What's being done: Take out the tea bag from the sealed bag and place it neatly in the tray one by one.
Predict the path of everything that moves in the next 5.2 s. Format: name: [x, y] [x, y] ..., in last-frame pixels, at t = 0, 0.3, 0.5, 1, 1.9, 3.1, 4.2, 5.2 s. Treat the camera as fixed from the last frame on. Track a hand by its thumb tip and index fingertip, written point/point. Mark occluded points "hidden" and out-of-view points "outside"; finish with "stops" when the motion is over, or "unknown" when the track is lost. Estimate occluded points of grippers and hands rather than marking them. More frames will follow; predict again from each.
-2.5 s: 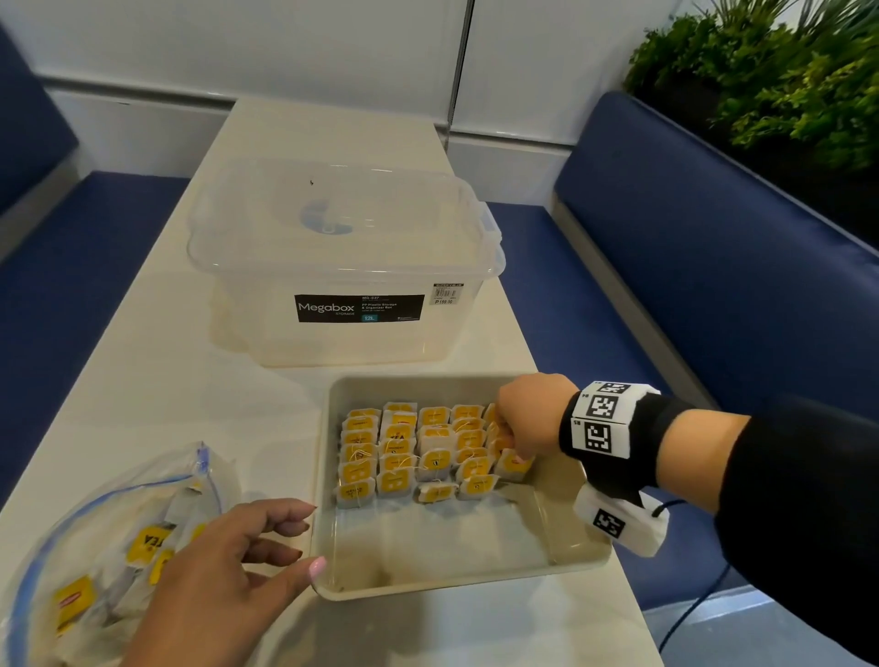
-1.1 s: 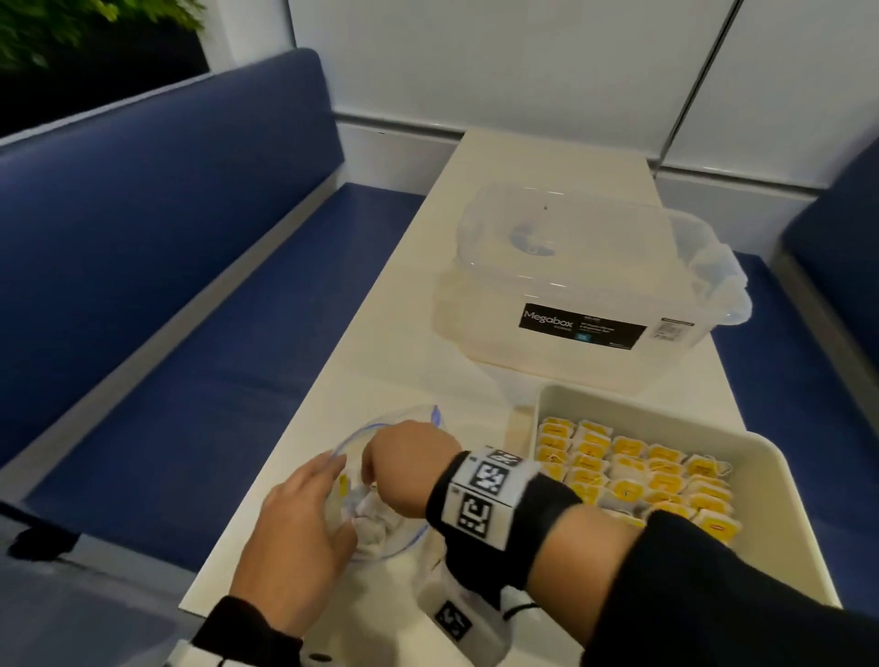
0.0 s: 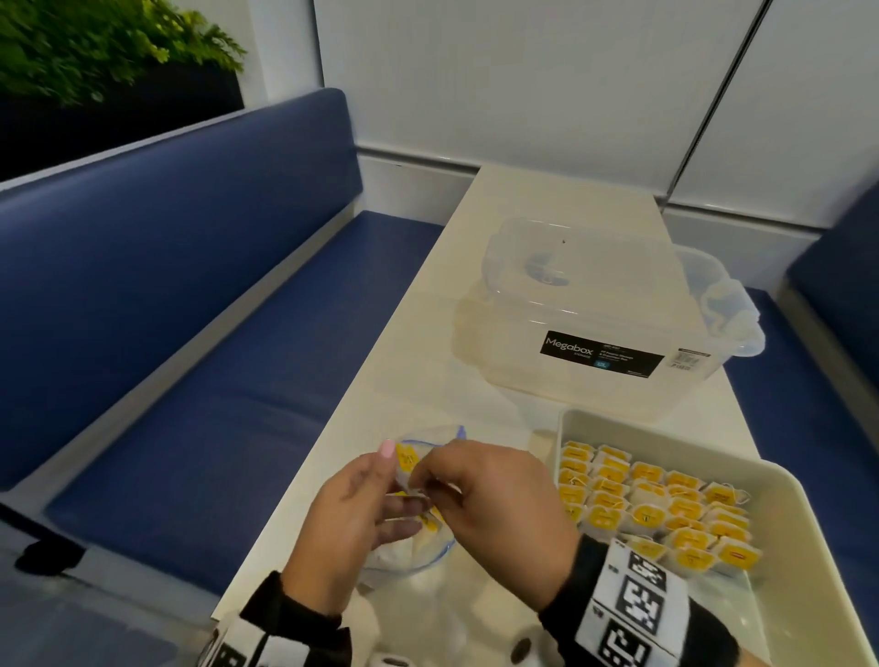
tea bag with yellow tag: [408, 461] [416, 457] [443, 460] [491, 456] [771, 564] [740, 573] stops
left hand: [394, 444]/[422, 468] [418, 444]/[435, 444] [445, 457]/[442, 426] [499, 459]/[494, 451] [565, 572]/[587, 527] [479, 507]/[493, 478] [389, 533]/[382, 458] [372, 488]/[383, 479]
right hand: [425, 485]/[409, 489] [454, 467]/[444, 462] [453, 430]/[441, 414] [499, 435]/[498, 434] [796, 533]/[787, 545] [704, 496]/[707, 484] [437, 473]/[424, 458] [388, 495]/[384, 477]

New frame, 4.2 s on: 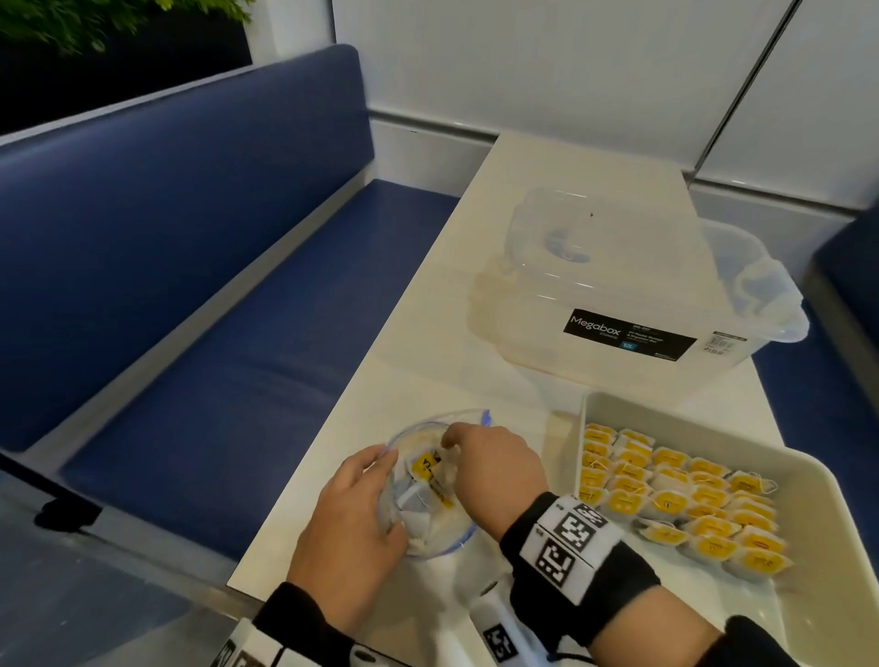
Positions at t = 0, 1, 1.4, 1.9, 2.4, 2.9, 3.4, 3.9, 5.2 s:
tea bag with yellow tag: hidden [386, 465] [386, 462] [386, 455] [381, 447] [408, 425] [419, 428] [447, 444] [523, 488]
tea bag with yellow TEA tag: hidden hidden hidden hidden [434, 453] [445, 417] [463, 402] [488, 399] [645, 465]
left hand: [407, 511]/[400, 435] [391, 466]/[401, 457] [392, 465]/[402, 463] [387, 454]/[399, 447] [385, 446]/[394, 450] [415, 416]/[415, 368] [453, 395]/[466, 406] [439, 396]/[469, 416] [517, 473]/[546, 453]
right hand: [456, 452]/[442, 436] [404, 472]/[399, 453] [429, 459]/[425, 462] [426, 440]/[417, 435] [437, 426]/[438, 430] [453, 381]/[457, 390] [471, 381]/[473, 390] [494, 371]/[498, 382] [653, 460]/[654, 458]

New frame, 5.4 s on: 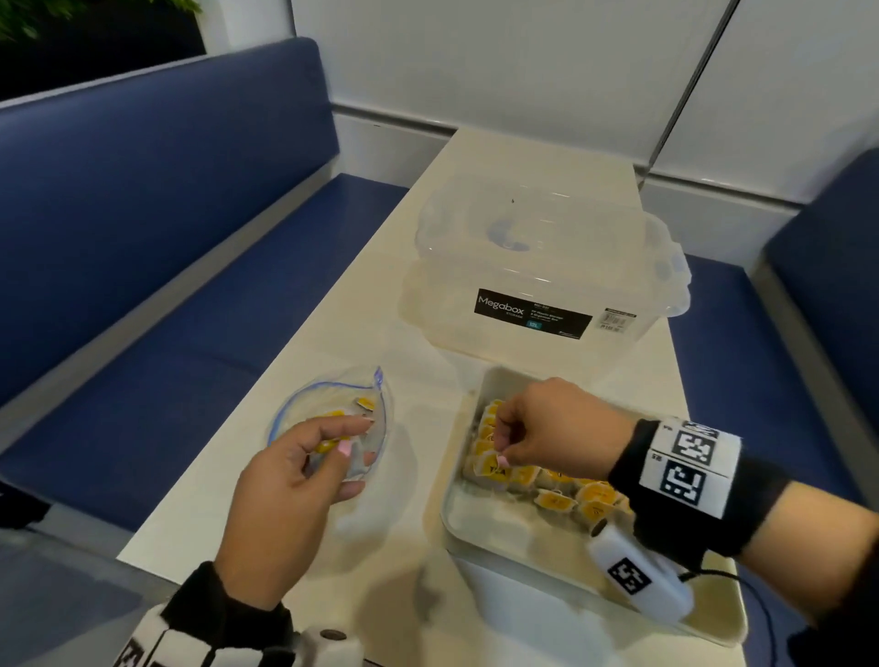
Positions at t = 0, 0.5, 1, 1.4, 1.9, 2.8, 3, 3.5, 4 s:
tea bag with yellow tag: [341, 451] [338, 461] [364, 442] [439, 420] [506, 442] [515, 489] stops
tea bag with yellow TEA tag: [490, 466] [477, 480] stops
left hand: [343, 440]/[369, 427] [339, 448]/[359, 437] [364, 430]/[364, 404] [459, 406]/[446, 404] [481, 436]/[470, 403] [385, 416]/[392, 399] [386, 414]/[394, 396] [325, 393]/[326, 381] [287, 478]/[301, 421]
right hand: [497, 456]/[501, 454] [487, 461]/[495, 462] [482, 455]/[496, 449] [439, 400]/[447, 383] [505, 423]/[512, 423] [518, 466]/[521, 469] [516, 461]/[519, 465] [498, 444]/[508, 438] [318, 439]/[312, 427]

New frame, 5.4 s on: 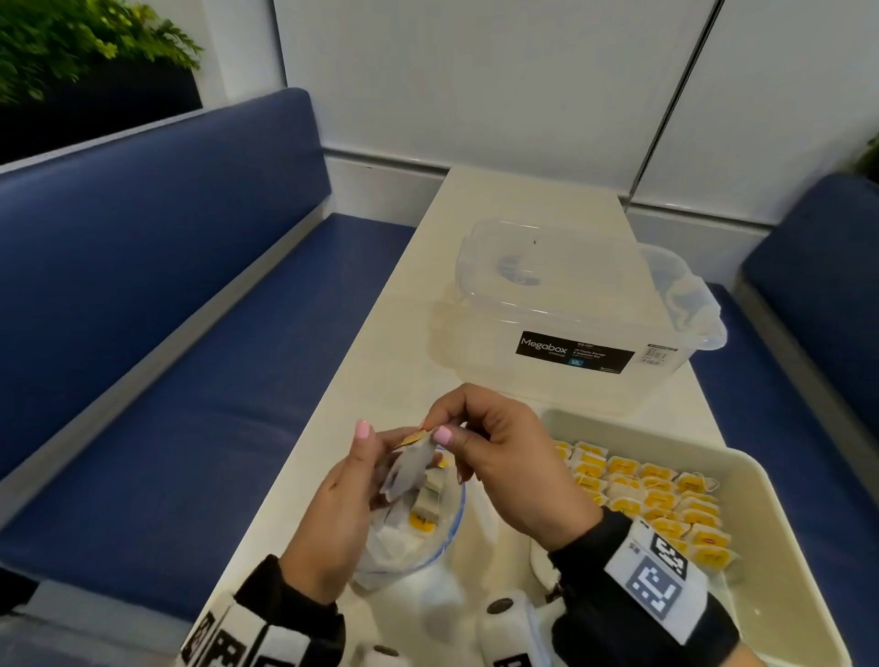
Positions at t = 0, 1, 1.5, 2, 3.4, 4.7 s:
tea bag with yellow tag: [411, 462] [543, 471] [737, 550] [723, 581] stops
left hand: [369, 427]/[432, 434] [532, 484]/[521, 447] [547, 549]/[553, 504] [548, 542]/[555, 503] [521, 511]/[531, 482] [376, 530]/[381, 466]
right hand: [434, 429]/[428, 439] [556, 466]/[561, 458] [756, 532]/[754, 532] [738, 546]/[733, 560] [730, 543]/[736, 554] [436, 485]/[430, 494]

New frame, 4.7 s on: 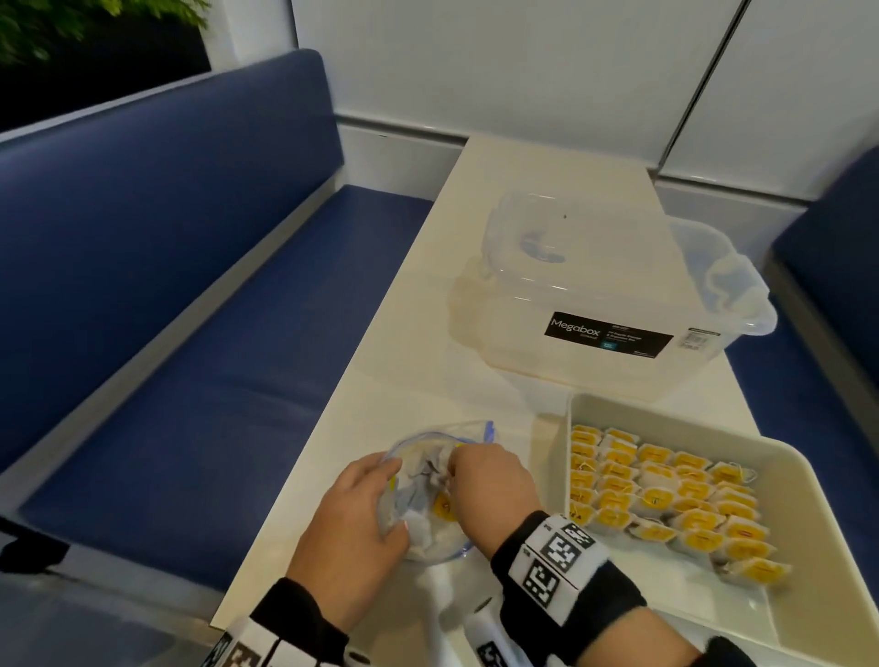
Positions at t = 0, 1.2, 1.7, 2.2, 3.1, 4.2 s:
tea bag with yellow RELAX tag: hidden [476, 448] [521, 432] [567, 477] [737, 571] [711, 560]
tea bag with yellow tag: hidden [441, 423] [494, 464] [561, 503] [619, 502] [629, 514]
left hand: [403, 515]/[407, 450] [450, 431]/[440, 439] [491, 443]/[495, 446] [575, 483]/[562, 499] [610, 519]/[602, 506] [626, 510]/[617, 488]
right hand: [463, 470]/[456, 478] [465, 458]/[474, 433] [527, 428]/[514, 424] [563, 460]/[557, 455] [737, 549]/[736, 551] [650, 527]/[649, 480]

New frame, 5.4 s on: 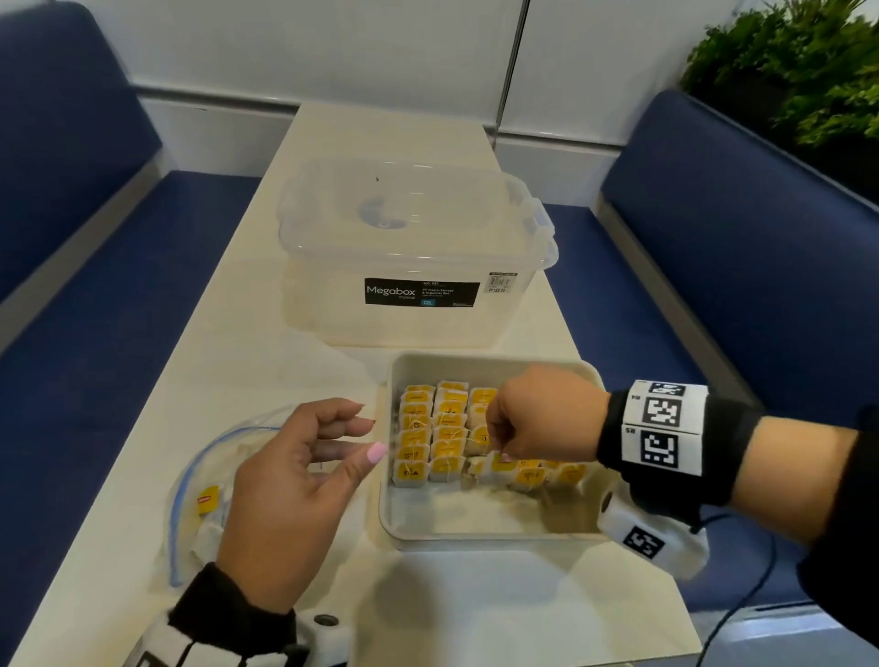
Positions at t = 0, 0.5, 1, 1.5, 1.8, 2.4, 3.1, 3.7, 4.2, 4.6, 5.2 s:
tea bag with yellow cup tag: hidden hidden hidden hidden hidden hidden [225, 436] [257, 434] [333, 417] [422, 457] [410, 486]
white tea bag: hidden hidden hidden hidden hidden hidden hidden [233, 488] [291, 464] [268, 456] [262, 477]
left hand: [380, 456]/[364, 414] [343, 461]/[325, 418] [345, 447]/[331, 409] [219, 508]/[165, 451] [183, 543]/[167, 460] [197, 512]/[182, 440] [202, 449]/[209, 405] [228, 456]/[265, 425] [306, 428]/[320, 422] [259, 454]/[247, 392] [248, 476]/[217, 409]
right hand: [500, 445]/[494, 447] [494, 452]/[494, 453] [492, 469]/[496, 452] [240, 460]/[245, 454] [257, 484]/[266, 474] [281, 461]/[280, 465] [240, 426]/[223, 431] [254, 399]/[212, 406] [331, 402]/[328, 385] [412, 443]/[413, 438] [411, 472]/[418, 468]

